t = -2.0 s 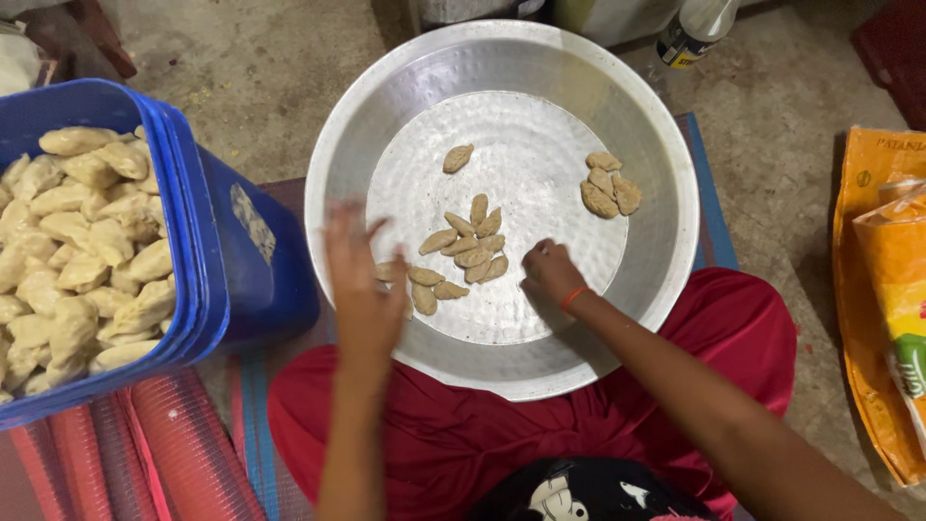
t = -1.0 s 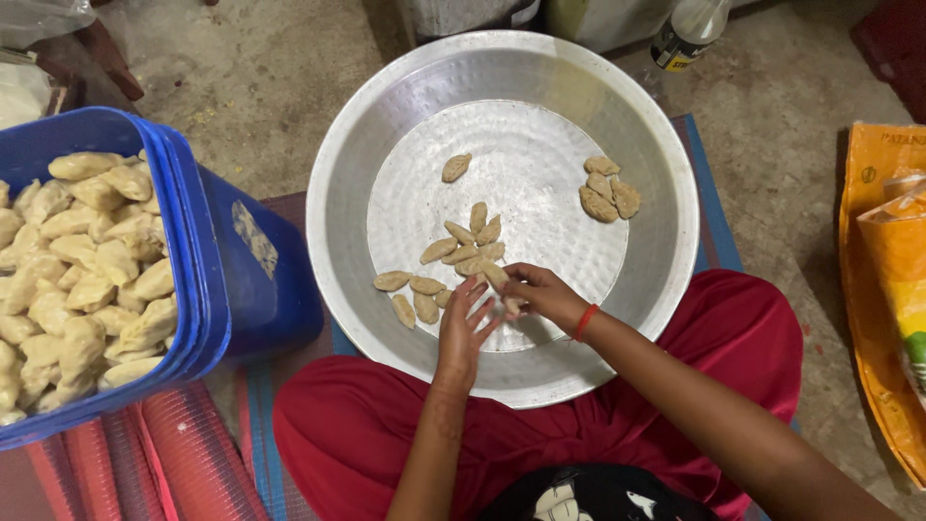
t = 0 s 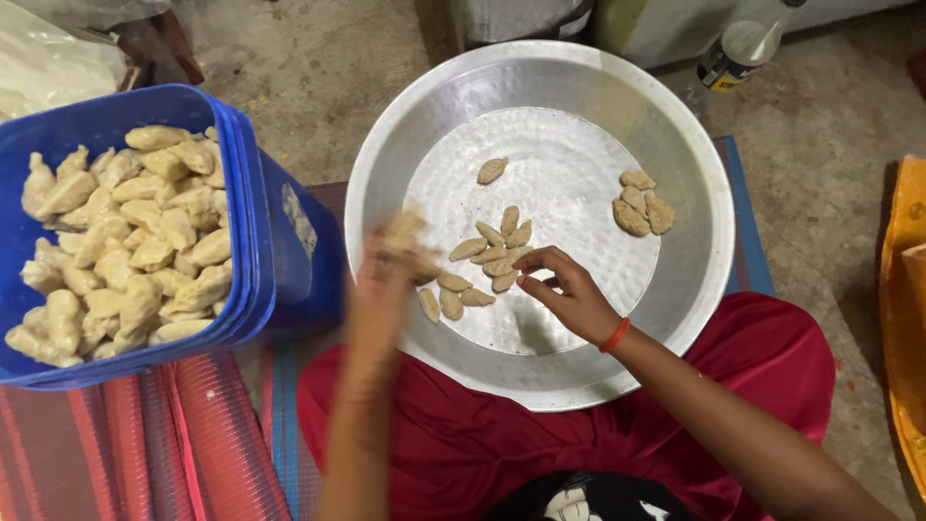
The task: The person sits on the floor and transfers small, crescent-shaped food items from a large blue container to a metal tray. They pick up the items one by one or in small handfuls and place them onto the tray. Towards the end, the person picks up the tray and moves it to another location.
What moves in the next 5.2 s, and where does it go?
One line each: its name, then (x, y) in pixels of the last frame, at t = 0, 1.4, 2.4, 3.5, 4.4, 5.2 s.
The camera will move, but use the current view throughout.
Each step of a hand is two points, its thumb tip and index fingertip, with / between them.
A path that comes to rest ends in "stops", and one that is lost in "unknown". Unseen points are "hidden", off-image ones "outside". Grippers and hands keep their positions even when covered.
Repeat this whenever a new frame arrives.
pair of beige crescent pastries: (501, 274) (533, 296) (512, 276) (468, 272) hidden hidden
pair of beige crescent pastries: (518, 243) (518, 243) (518, 243) (518, 243) (509, 245) (530, 288)
left hand: (405, 246)/(397, 221) (205, 205)/(176, 177) (481, 282)/(504, 264) (453, 256)/(468, 243) (238, 170)/(110, 155) (302, 202)/(246, 173)
right hand: (521, 282)/(515, 268) (525, 308)/(522, 285) (526, 281)/(533, 263) (530, 294)/(535, 275) (520, 265)/(519, 243) (527, 298)/(531, 279)

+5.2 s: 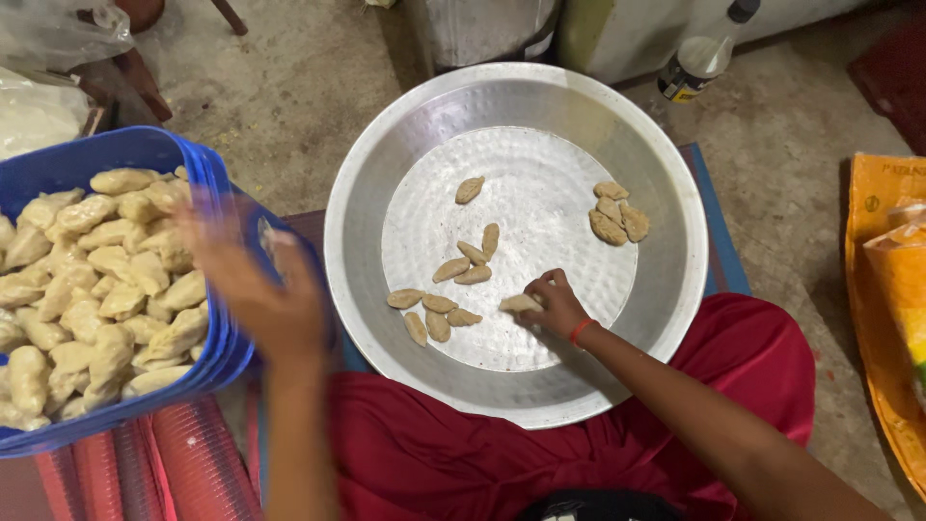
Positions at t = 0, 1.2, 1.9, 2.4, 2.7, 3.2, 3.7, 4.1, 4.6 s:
pair of beige crescent pastries: (524, 304) (523, 290) (520, 290) (451, 271) (82, 282) hidden hidden hidden hidden
pair of beige crescent pastries: (482, 246) (482, 246) (482, 246) (482, 246) (482, 246) (482, 246) (473, 241) (516, 276) (517, 314)
left hand: (291, 231)/(232, 205) (489, 289)/(498, 278) (499, 287)/(505, 280) (466, 271)/(447, 247) (117, 270)/(68, 264) (225, 250)/(111, 220) (208, 248)/(141, 232) (198, 252)/(150, 237) (480, 294)/(497, 284)
right hand: (521, 314)/(524, 294) (557, 279)/(535, 272) (548, 282)/(529, 283) (540, 287)/(532, 285) (549, 279)/(539, 282) (509, 273)/(504, 276) (483, 264)/(470, 250) (518, 294)/(510, 271) (523, 328)/(501, 315)

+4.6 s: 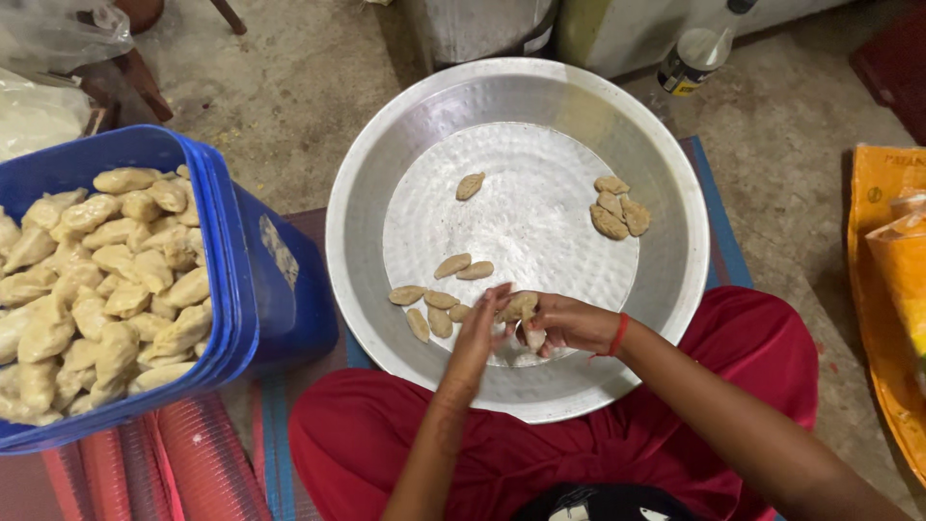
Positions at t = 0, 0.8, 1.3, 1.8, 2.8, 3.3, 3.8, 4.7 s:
pair of beige crescent pastries: (518, 310) (519, 300) (518, 296) (515, 296) (506, 320) (481, 311) (509, 305) (154, 290)
left hand: (481, 290)/(498, 280) (480, 304)/(496, 290) (480, 301)/(501, 287) (483, 300)/(503, 285) (482, 303)/(500, 288) (446, 291)/(465, 271) (487, 294)/(504, 282) (201, 279)/(137, 263)
right hand: (524, 323)/(502, 312) (541, 289)/(519, 271) (548, 269)/(524, 271) (537, 277)/(511, 267) (538, 265)/(514, 267) (520, 317)/(510, 320) (530, 295)/(516, 286) (547, 280)/(535, 270)

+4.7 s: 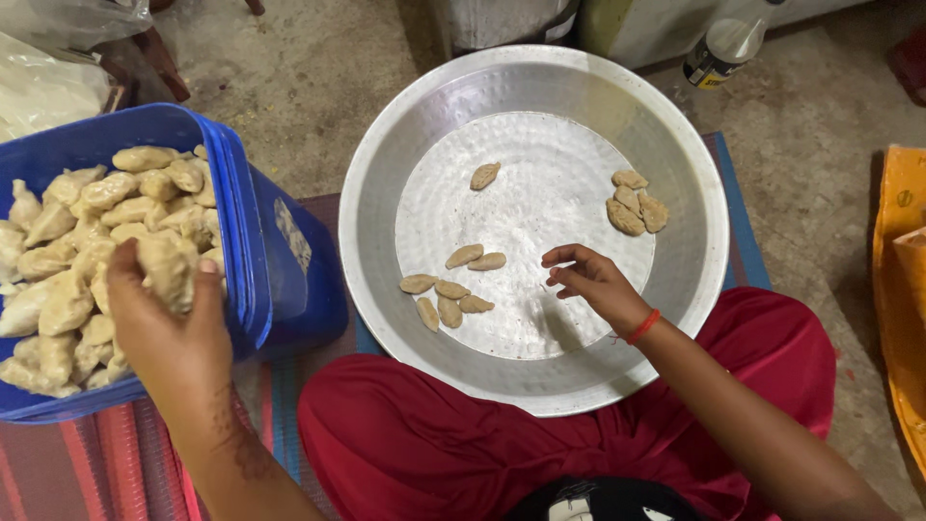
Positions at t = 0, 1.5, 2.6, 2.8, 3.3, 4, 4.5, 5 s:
pair of beige crescent pastries: (476, 259) (519, 269) (521, 288) (520, 284) (475, 281) (170, 220) hidden hidden
pair of beige crescent pastries: (463, 297) (463, 297) (463, 297) (463, 297) (463, 297) (463, 297) (433, 282) (484, 293)
left hand: (210, 259)/(147, 240) (314, 263)/(292, 239) (481, 282)/(497, 271) (487, 286)/(500, 266) (483, 276)/(482, 264) (212, 215)/(142, 189) (221, 211)/(175, 199) (211, 215)/(181, 200)
right hand: (556, 274)/(545, 263) (533, 261)/(504, 258) (549, 268)/(529, 269) (543, 277)/(532, 268) (495, 301)/(493, 268) (501, 283)/(497, 266) (465, 317)/(431, 291) (500, 321)/(486, 296)

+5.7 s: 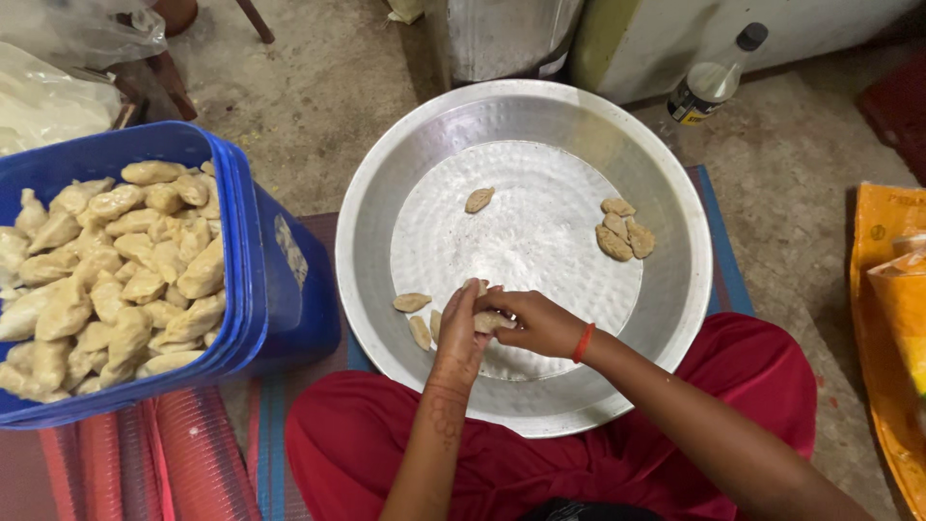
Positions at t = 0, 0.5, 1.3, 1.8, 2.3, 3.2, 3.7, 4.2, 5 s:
pair of beige crescent pastries: (488, 314) (497, 303) (464, 300) (85, 257) hidden hidden hidden hidden hidden
pair of beige crescent pastries: (427, 330) (427, 330) (427, 330) (427, 330) (427, 330) (493, 281) (454, 303) (86, 291) hidden
beige crescent pastry: (411, 302) (411, 302) (411, 302) (411, 302) (411, 302) (411, 302) (411, 302) (411, 302) (427, 274)
left hand: (468, 283)/(486, 283) (469, 296)/(483, 294) (441, 286)/(468, 281) (81, 254)/(82, 238) (220, 239)/(129, 224) (276, 279)/(269, 259) (423, 281)/(445, 262) outside/(17, 249) (164, 219)/(75, 213)
right hand: (495, 337)/(474, 310) (520, 304)/(508, 286) (501, 320)/(494, 307) (523, 285)/(513, 288) (456, 321)/(450, 293) (506, 276)/(481, 267) (485, 293)/(470, 262) (468, 296)/(469, 284) (433, 284)/(430, 281)

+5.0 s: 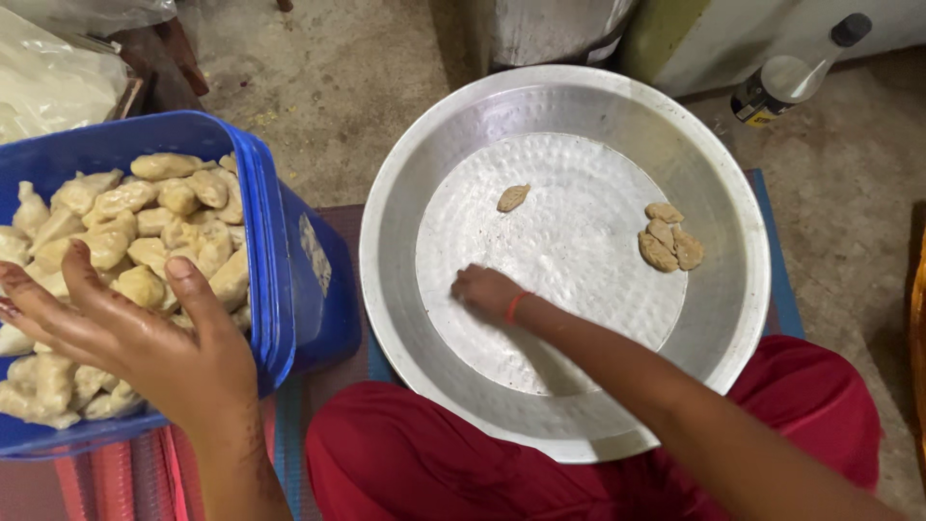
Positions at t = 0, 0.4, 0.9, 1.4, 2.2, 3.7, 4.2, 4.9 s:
beige crescent pastry: (459, 291) (500, 306) (553, 326) (566, 371) (560, 335) hidden hidden hidden
beige crescent pastry: (512, 198) (509, 200) (536, 306) (514, 325) (541, 350) hidden hidden hidden
cluster of darker tan pastries: (668, 239) (668, 239) (668, 239) (668, 239) (668, 239) (660, 232) (603, 267) (340, 161)
left hand: (177, 255)/(73, 243) (177, 257)/(115, 250) (188, 274)/(167, 263) (458, 298)/(486, 273) (511, 316)/(529, 299) (213, 210)/(174, 180) (181, 218)/(132, 187) (52, 326)/outside
right hand: (461, 296)/(457, 292) (522, 218)/(503, 196) (536, 307)/(530, 290) (530, 317)/(512, 293) (545, 316)/(539, 298) (647, 261)/(656, 207) (597, 289)/(597, 259) (343, 210)/(329, 149)

